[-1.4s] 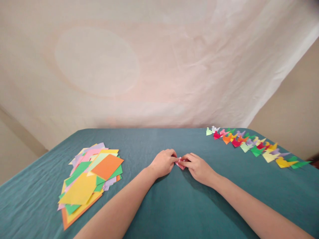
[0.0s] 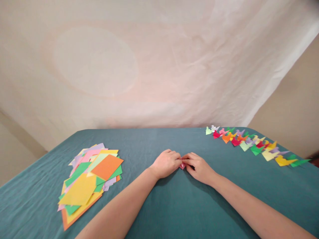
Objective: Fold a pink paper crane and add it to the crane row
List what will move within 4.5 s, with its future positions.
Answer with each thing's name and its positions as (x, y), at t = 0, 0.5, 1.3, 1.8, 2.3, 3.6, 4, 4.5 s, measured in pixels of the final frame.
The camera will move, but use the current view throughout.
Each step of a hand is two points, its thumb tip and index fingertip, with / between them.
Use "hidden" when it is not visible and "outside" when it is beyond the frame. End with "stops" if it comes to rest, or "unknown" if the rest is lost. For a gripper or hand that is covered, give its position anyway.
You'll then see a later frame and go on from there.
right hand: (187, 165)/(181, 166) (190, 163)/(180, 164) (187, 163)/(179, 158) (187, 162)/(178, 157) (187, 162)/(178, 157) (186, 163)/(180, 165) (186, 163)/(182, 167) (185, 163)/(182, 167)

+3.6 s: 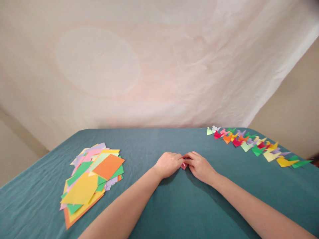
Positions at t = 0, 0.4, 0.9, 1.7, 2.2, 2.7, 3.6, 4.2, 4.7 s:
left hand: (182, 164)/(180, 164) (184, 165)/(181, 165) (185, 166)/(183, 167) (190, 168)/(183, 167) (176, 159)/(181, 159) (174, 160)/(182, 160) (176, 162)/(181, 162) stops
right hand: (187, 163)/(181, 165) (187, 163)/(183, 167) (187, 163)/(184, 167) (187, 164)/(184, 167) (188, 163)/(180, 161) (186, 164)/(180, 164) (196, 173)/(180, 169) (201, 170)/(185, 175) (185, 162)/(185, 161)

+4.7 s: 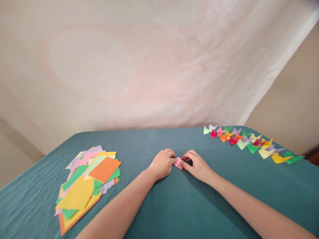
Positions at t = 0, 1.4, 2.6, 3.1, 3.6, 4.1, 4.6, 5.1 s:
partly folded pink paper: (179, 163) (180, 156) (179, 161) stops
left hand: (174, 163)/(178, 163) (179, 160)/(178, 154) (179, 166)/(182, 163) stops
right hand: (182, 163)/(182, 161) (187, 158)/(185, 160) (181, 167)/(181, 166) (187, 159)/(190, 162) stops

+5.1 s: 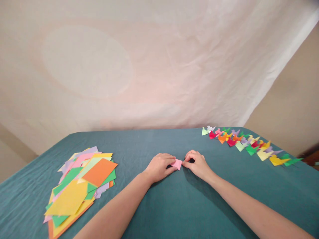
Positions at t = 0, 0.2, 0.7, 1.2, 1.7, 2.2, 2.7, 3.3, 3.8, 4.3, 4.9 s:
left hand: (178, 169)/(179, 164) (178, 169)/(179, 164) (178, 168)/(179, 162) (179, 167)/(180, 162) (174, 164)/(178, 159) (175, 164)/(174, 165) (176, 161)/(175, 161) (176, 162)/(176, 160) (179, 164)/(177, 162) (177, 165)/(178, 161) (177, 166)/(179, 160)
right hand: (184, 162)/(187, 165) (184, 163)/(186, 165) (182, 164)/(180, 160) (180, 163)/(178, 162) (180, 164)/(178, 162) (180, 164)/(178, 162) (179, 164)/(177, 161) (179, 164)/(177, 160) (183, 160)/(180, 161) (181, 160)/(178, 161) (180, 161)/(177, 161)

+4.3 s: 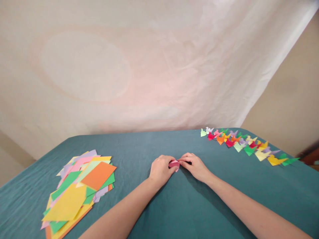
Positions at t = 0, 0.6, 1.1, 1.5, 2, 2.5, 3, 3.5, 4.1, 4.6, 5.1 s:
left hand: (176, 167)/(177, 163) (176, 168)/(177, 162) (175, 167)/(176, 159) (175, 165)/(177, 160) (178, 160)/(178, 161) (176, 164)/(178, 163) (176, 165)/(175, 169) (173, 164)/(179, 163) stops

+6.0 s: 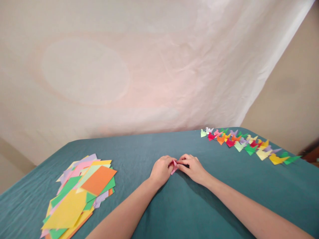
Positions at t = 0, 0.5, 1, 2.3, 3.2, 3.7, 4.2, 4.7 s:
left hand: (173, 164)/(179, 163) (174, 165)/(179, 164) (174, 167)/(177, 170) (176, 164)/(179, 164) stops

